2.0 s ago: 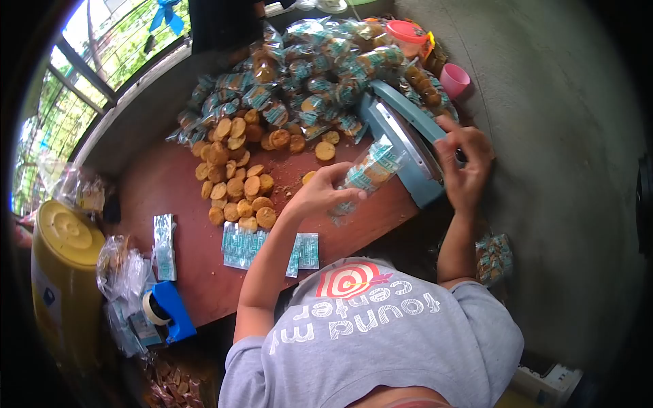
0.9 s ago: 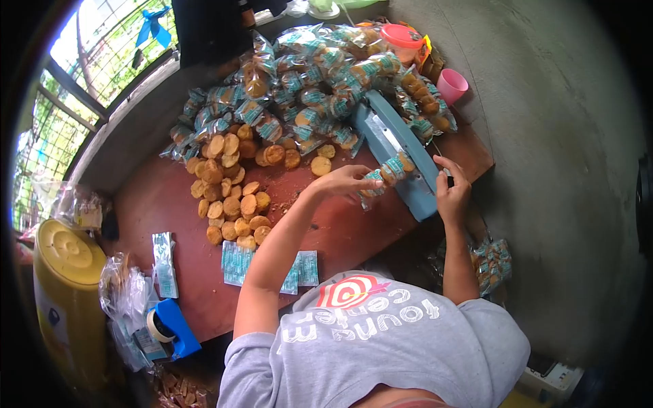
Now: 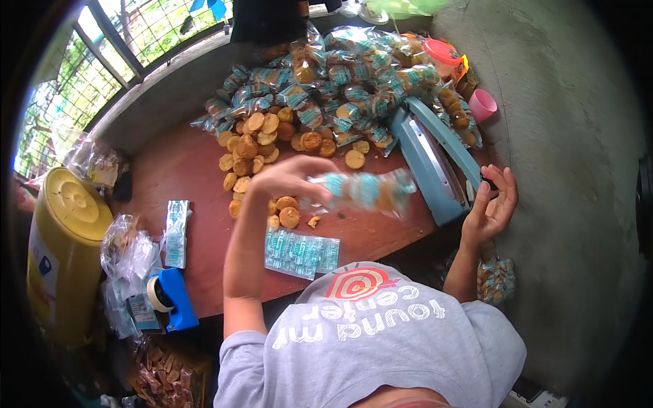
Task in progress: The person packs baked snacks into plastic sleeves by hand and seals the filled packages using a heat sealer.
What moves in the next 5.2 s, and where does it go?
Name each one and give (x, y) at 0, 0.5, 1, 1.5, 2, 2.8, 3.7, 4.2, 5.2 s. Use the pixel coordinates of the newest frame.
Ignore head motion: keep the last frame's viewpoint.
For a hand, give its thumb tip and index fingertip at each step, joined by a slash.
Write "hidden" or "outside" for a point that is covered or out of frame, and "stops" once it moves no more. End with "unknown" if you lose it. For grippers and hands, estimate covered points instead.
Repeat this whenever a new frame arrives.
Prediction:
teal-printed plastic snack sleeve: hidden (245, 238) (243, 242) (216, 249) (257, 227) (294, 220) (289, 234) (254, 230) (245, 233)
round golden biscuit: (354, 159) (354, 159) (354, 159) (354, 159) (345, 167) (303, 199) (298, 231) (268, 235) (259, 241)
left hand: (329, 197)/(339, 178) (219, 178)/(222, 180) (243, 244)/(236, 246) (216, 245)/(217, 241) (265, 223)/(269, 220) (293, 213)/(296, 210) (283, 226)/(296, 224) (273, 248)/(271, 227) (267, 252)/(262, 233)
right hand: (484, 182)/(508, 168) (443, 171)/(460, 150) (349, 180)/(352, 155) (337, 197)/(335, 176) (343, 173)/(341, 157) (299, 198)/(295, 190) (286, 227)/(286, 220) (307, 114)/(305, 94) (257, 161)/(253, 143)

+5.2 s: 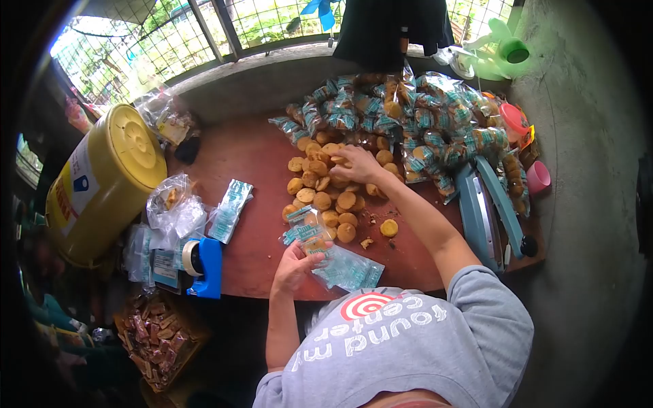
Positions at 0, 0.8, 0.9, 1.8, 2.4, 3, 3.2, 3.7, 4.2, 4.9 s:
teal-printed plastic snack sleeve: (311, 233) (321, 228) (321, 229) (339, 228) (336, 225) (340, 223) (333, 220) (342, 225) (339, 229) (342, 224)
round golden biscuit: (315, 244) (328, 243) (328, 244) (341, 242) hidden hidden hidden hidden hidden hidden
round golden biscuit: hidden (384, 179) (385, 180) (335, 197) (338, 215) hidden hidden hidden hidden hidden
round golden biscuit: hidden hidden hidden hidden hidden hidden (370, 193) (358, 182) (344, 213) hidden
left hand: (322, 256)/(321, 238) (331, 250)/(328, 230) (331, 250)/(328, 230) (342, 247)/(338, 225) (339, 245)/(340, 228) (346, 248)/(344, 236) (342, 248)/(336, 230) (353, 258)/(335, 223) (349, 241)/(346, 231) (353, 246)/(348, 231)
right hand: (334, 173)/(333, 156) (381, 183)/(380, 171) (382, 185)/(382, 173) (341, 201)/(338, 191) (336, 204)/(336, 205) (347, 181)/(343, 179) (361, 201)/(363, 183) (366, 179)/(365, 173) (337, 214)/(334, 209) (372, 201)/(376, 193)

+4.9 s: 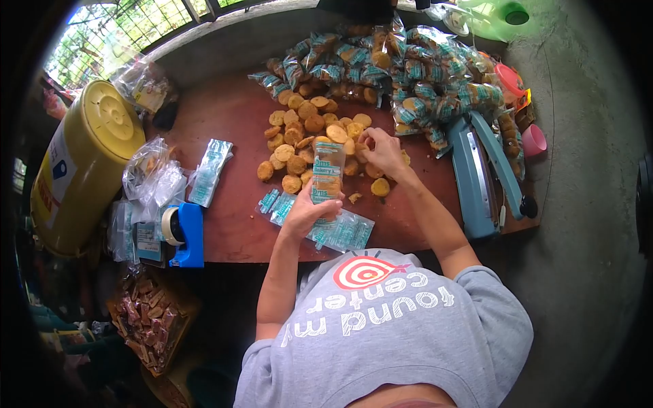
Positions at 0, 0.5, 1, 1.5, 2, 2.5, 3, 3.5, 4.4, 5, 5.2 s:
teal-printed plastic snack sleeve: (328, 175) (336, 180) (342, 193) (371, 191) (457, 197) (465, 183) (464, 184) (466, 186) hidden hidden hidden
teal-printed plastic snack sleeve: hidden hidden hidden hidden hidden hidden hidden (275, 200) (275, 200) (264, 197) (254, 194)
round golden biscuit: (364, 149) (352, 135) (347, 167) hidden hidden hidden hidden hidden hidden hidden hidden
left hand: (340, 199)/(335, 184) (344, 194)/(340, 187) (342, 186)/(349, 184) (380, 181)/(382, 184) (466, 200)/(458, 201) (486, 178)/(469, 188) (461, 181)/(451, 187) (457, 187)/(453, 187) (262, 121)/(267, 125) (267, 201)/(262, 198) (255, 193)/(251, 187)
right hand: (360, 152)/(364, 144) (357, 131)/(355, 128) (337, 162)/(338, 160) (383, 162)/(382, 159) (541, 188)/(549, 179) (511, 199)/(518, 187) (513, 204)/(514, 188) (514, 201)/(522, 191) (483, 186)/(496, 172) (335, 167)/(330, 151) (328, 157)/(325, 131)

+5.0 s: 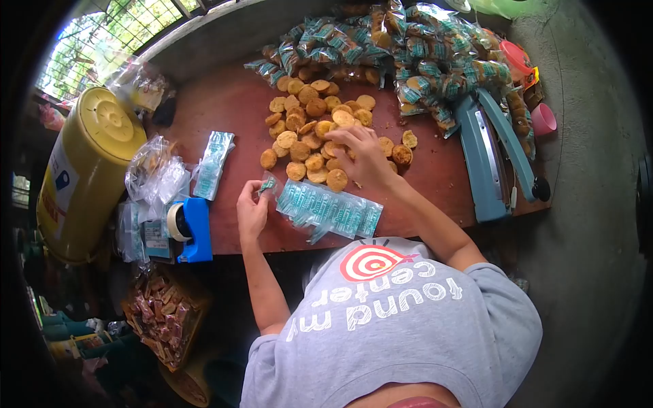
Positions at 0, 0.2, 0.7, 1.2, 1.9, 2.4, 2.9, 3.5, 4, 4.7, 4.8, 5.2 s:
teal-printed plastic snack sleeve: (267, 187) (257, 184) (309, 172) (332, 176) (326, 178) (329, 180) (332, 184) (333, 183) (336, 184) (341, 184) (342, 186) (345, 190)
round golden biscuit: hidden hidden hidden hidden hidden (362, 147) (362, 141) (360, 139) (340, 148) (345, 152) stops
left hand: (271, 190)/(266, 187) (258, 183)/(254, 178) (305, 166)/(308, 162) (326, 161)/(331, 160) (326, 165)/(329, 162) (329, 167)/(331, 165) (332, 171)/(335, 168) (334, 170)/(338, 168) (338, 170)/(340, 166) (348, 169)/(349, 166) (346, 170)/(347, 168) (344, 170)/(350, 175)
right hand: (339, 152)/(333, 135) (331, 142)/(327, 115) (372, 119)/(366, 111) (382, 127)/(376, 106) (362, 151)/(361, 135) (362, 156)/(354, 136) (362, 151)/(356, 128) (357, 149)/(356, 129) (346, 147)/(340, 131) (349, 147)/(345, 136) (350, 150)/(346, 140) (351, 148)/(346, 142)

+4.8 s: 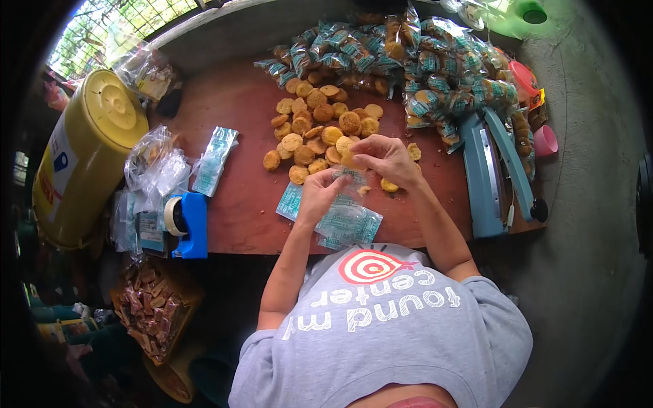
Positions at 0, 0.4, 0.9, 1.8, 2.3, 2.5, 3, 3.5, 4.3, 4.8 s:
teal-printed plastic snack sleeve: (346, 194) (348, 198) (351, 190) (352, 195) (358, 192) (356, 197) (349, 190) (357, 190) (362, 186) (365, 194)
round golden biscuit: (353, 159) (356, 161) (357, 165) (362, 166) (363, 169) (358, 186) (350, 186) (355, 192) hidden hidden
round golden biscuit: hidden hidden hidden hidden hidden (376, 147) (374, 150) (363, 162) (363, 186) hidden
left hand: (351, 179)/(352, 176) (349, 179)/(354, 184) (349, 180)/(352, 178) (359, 186)/(359, 181) (358, 182)/(359, 183) (351, 174)/(358, 173) (356, 193)/(358, 177) (364, 199)/(365, 186) (374, 203)/(369, 179) (383, 203)/(378, 189)
right hand: (357, 159)/(353, 149) (358, 158)/(353, 151) (360, 160)/(355, 153) (365, 157)/(362, 151) (364, 161)/(361, 156) (360, 184)/(356, 177) (372, 150)/(375, 139) (361, 164)/(358, 160) (386, 153)/(385, 146) (372, 180)/(370, 175)

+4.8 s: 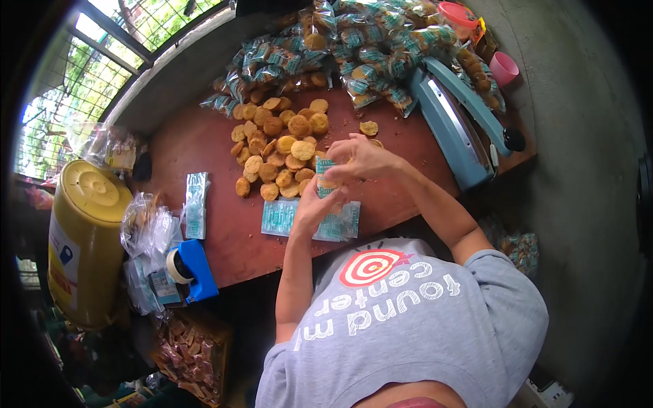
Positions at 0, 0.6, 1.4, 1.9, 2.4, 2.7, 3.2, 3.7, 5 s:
teal-printed plastic snack sleeve: (329, 189) (335, 193) (314, 200) (316, 198) (313, 198) (312, 210) (312, 218) (315, 212) (329, 204)
round golden biscuit: (303, 150) (303, 150) (302, 149) (306, 151) (309, 167) (309, 190) (307, 202) (311, 197) hidden
left hand: (347, 190)/(340, 179) (350, 198)/(343, 182) (332, 205)/(321, 185) (336, 202)/(325, 190) (327, 206)/(317, 193) (327, 204)/(322, 194) (309, 204)/(315, 200) (317, 199)/(318, 194) (334, 196)/(335, 189)
right hand: (329, 173)/(328, 169) (370, 161)/(366, 142) (306, 153)/(302, 137) (311, 147)/(305, 132) (307, 161)/(301, 156) (304, 180)/(303, 178) (300, 169)/(288, 155) (306, 169)/(301, 162) (318, 184)/(325, 189)

